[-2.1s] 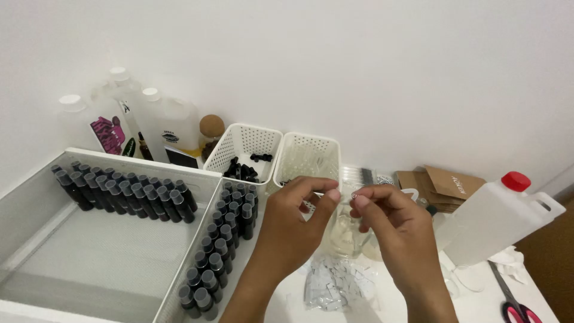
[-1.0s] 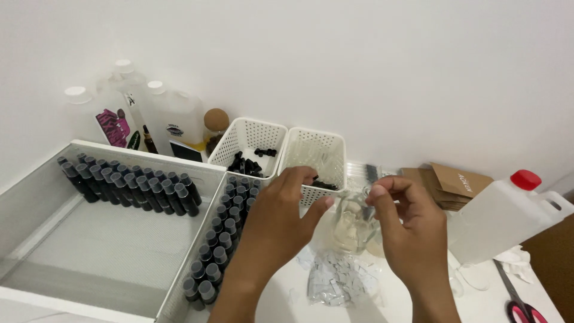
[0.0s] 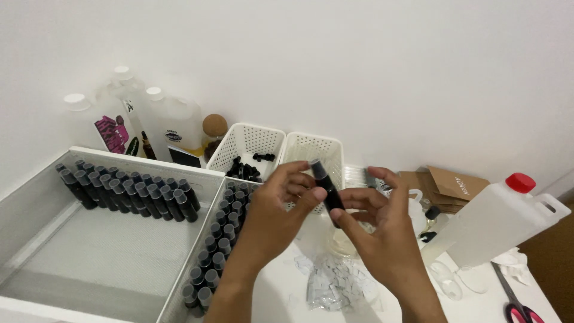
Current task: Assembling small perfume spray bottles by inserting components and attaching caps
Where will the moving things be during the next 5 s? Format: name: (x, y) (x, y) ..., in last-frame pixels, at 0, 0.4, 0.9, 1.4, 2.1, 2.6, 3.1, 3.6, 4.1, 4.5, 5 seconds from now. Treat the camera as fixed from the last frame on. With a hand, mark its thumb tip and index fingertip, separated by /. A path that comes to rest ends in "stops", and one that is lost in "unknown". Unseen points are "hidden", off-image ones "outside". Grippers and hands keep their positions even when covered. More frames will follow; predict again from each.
black spray bottle with clear cap: (329, 193) (332, 180) (326, 179) (339, 181) (351, 184) stops
clear AOKER logo sticker: (367, 171) (362, 181) (357, 192) (347, 192) stops
left hand: (323, 191)/(310, 166) (331, 193)/(341, 178) (317, 185)/(330, 177) (329, 184)/(345, 175) (342, 206)/(355, 175) (348, 205)/(353, 172) (351, 202)/(354, 170) (351, 201)/(354, 170) stops
right hand: (335, 212)/(366, 174) (355, 200)/(384, 172) (367, 194)/(360, 191) (359, 196)/(356, 197) (362, 196)/(358, 204) stops

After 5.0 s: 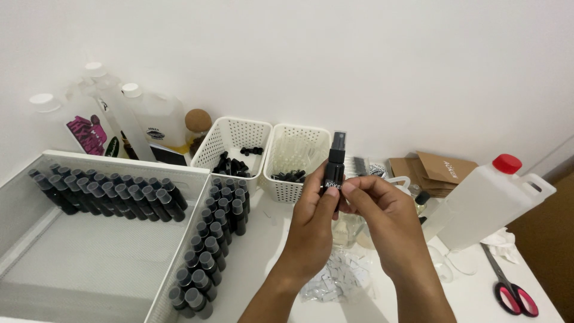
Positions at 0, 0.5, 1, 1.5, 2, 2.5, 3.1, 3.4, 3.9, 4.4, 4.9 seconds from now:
black spray bottle with clear cap: (335, 170) (333, 170) (331, 169) (348, 175) (348, 174) (351, 172) (347, 180) (351, 174) (355, 178) (364, 180) (371, 186)
clear AOKER logo sticker: (334, 184) (332, 183) (330, 183) (342, 192) (343, 191) (339, 189) (341, 199) (346, 198) (351, 200) hidden hidden
left hand: (333, 190)/(338, 158) (330, 190)/(336, 158) (330, 191)/(334, 156) (342, 200)/(353, 166) (342, 199)/(355, 165) (345, 196)/(357, 168) (330, 185)/(343, 162) (341, 190)/(349, 160) (342, 190)/(353, 159) (352, 197)/(356, 163) (354, 210)/(362, 168)
right hand: (346, 186)/(343, 192) (353, 184)/(349, 186) (352, 182)/(348, 185) (354, 193)/(351, 181) (363, 188)/(353, 176) (356, 193)/(353, 175) (354, 195)/(348, 168) (356, 192)/(349, 168) (361, 196)/(359, 171) (360, 202)/(362, 176) (369, 205)/(367, 179)

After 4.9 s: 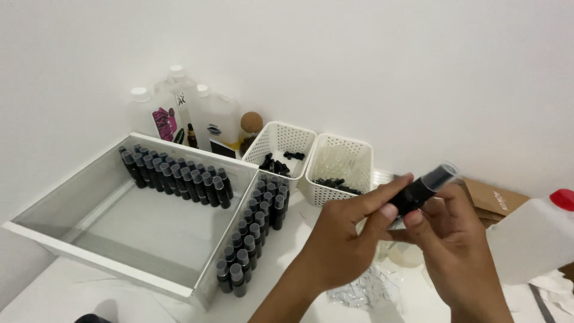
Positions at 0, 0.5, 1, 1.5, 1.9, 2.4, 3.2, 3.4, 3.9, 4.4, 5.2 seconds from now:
black spray bottle with clear cap: (414, 196) (214, 191) (120, 171) (123, 170) (124, 172) (123, 178) stops
clear AOKER logo sticker: hidden hidden hidden hidden hidden hidden hidden hidden (388, 295) (366, 259) (361, 199)
left hand: (396, 214)/(408, 177) (236, 191)/(230, 182) (111, 169)/(106, 162) (110, 166)/(111, 160) (112, 163)/(112, 161) (214, 180)/(211, 164) (345, 298)/(347, 284) (345, 297)/(347, 285) (346, 294)/(350, 281) (363, 271)/(363, 255) (350, 199)/(354, 199)
right hand: (410, 214)/(410, 191) (391, 237)/(376, 206) (414, 239)/(399, 210) (420, 233)/(407, 204) (418, 234)/(404, 206) (418, 226)/(408, 229) (379, 299)/(377, 287) (376, 299)/(376, 288) (389, 295)/(385, 296) (370, 268)/(369, 251) (366, 200)/(369, 192)

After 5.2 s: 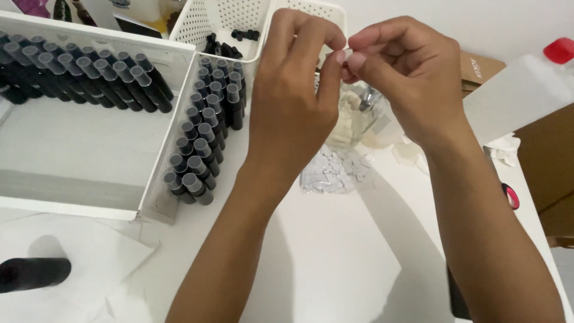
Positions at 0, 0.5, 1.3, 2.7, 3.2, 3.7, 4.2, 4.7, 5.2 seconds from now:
clear AOKER logo sticker: (347, 54) (350, 46) (328, 43) (328, 53) (333, 45) (333, 48) (331, 49) (334, 49) (314, 58)
left hand: (334, 52)/(340, 49) (338, 46)/(344, 52) (324, 35)/(325, 39) (323, 51)/(330, 41) (322, 54)/(334, 40) (327, 54)/(335, 39) (326, 51)/(331, 40) (330, 48)/(333, 42) (304, 49)/(306, 55)
right hand: (351, 59)/(356, 46) (358, 44)/(361, 40) (333, 47)/(333, 43) (337, 51)/(336, 43) (342, 49)/(338, 45) (338, 52)/(335, 45) (336, 55)/(333, 46) (338, 55)/(335, 52) (338, 64)/(337, 67)

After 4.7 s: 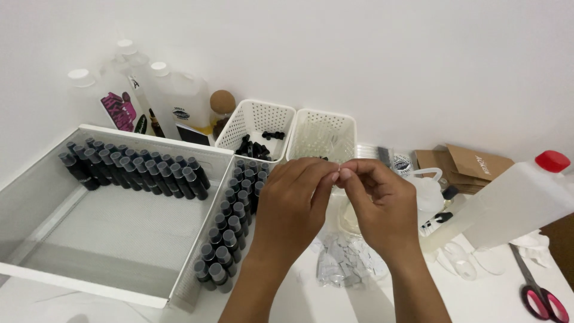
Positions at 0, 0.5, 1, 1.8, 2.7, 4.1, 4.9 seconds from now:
clear AOKER logo sticker: (340, 170) (325, 174) (305, 163) (316, 172) (304, 166) (327, 180) (325, 185)
white sticker backing paper: hidden (334, 175) (313, 236) hidden hidden hidden hidden
left hand: (336, 172)/(338, 168) (316, 170)/(317, 175) (298, 166)/(300, 168) (305, 170)/(315, 176) (298, 164)/(308, 163) (328, 191)/(318, 192) (327, 197)/(318, 198)
right hand: (344, 172)/(342, 169) (345, 176)/(344, 178) (315, 228)/(316, 233) (336, 177)/(316, 194) (342, 188)/(340, 197) (335, 192)/(330, 178) (333, 192)/(330, 188)

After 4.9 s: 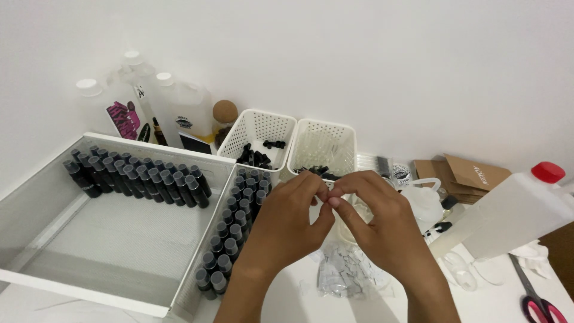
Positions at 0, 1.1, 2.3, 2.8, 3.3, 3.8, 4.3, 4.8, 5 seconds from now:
black spray bottle with clear cap: hidden hidden (332, 161) (321, 155) (328, 159) (326, 161) (326, 155) stops
clear AOKER logo sticker: (328, 193) (352, 172) (395, 139) (376, 144) (362, 166) (358, 168) (356, 167) (342, 174) (340, 176)
left hand: (330, 205)/(321, 206) (247, 204)/(260, 199) (338, 180)/(335, 170) (319, 167)/(331, 154) (320, 170)/(334, 163) (338, 174)/(329, 161) (324, 180)/(327, 153) stops
right hand: (336, 200)/(332, 196) (358, 185)/(360, 170) (337, 185)/(395, 143) (352, 185)/(377, 148) (376, 168)/(369, 166) (372, 174)/(366, 169) (372, 171)/(363, 164) (357, 173)/(342, 164) (355, 173)/(339, 165)

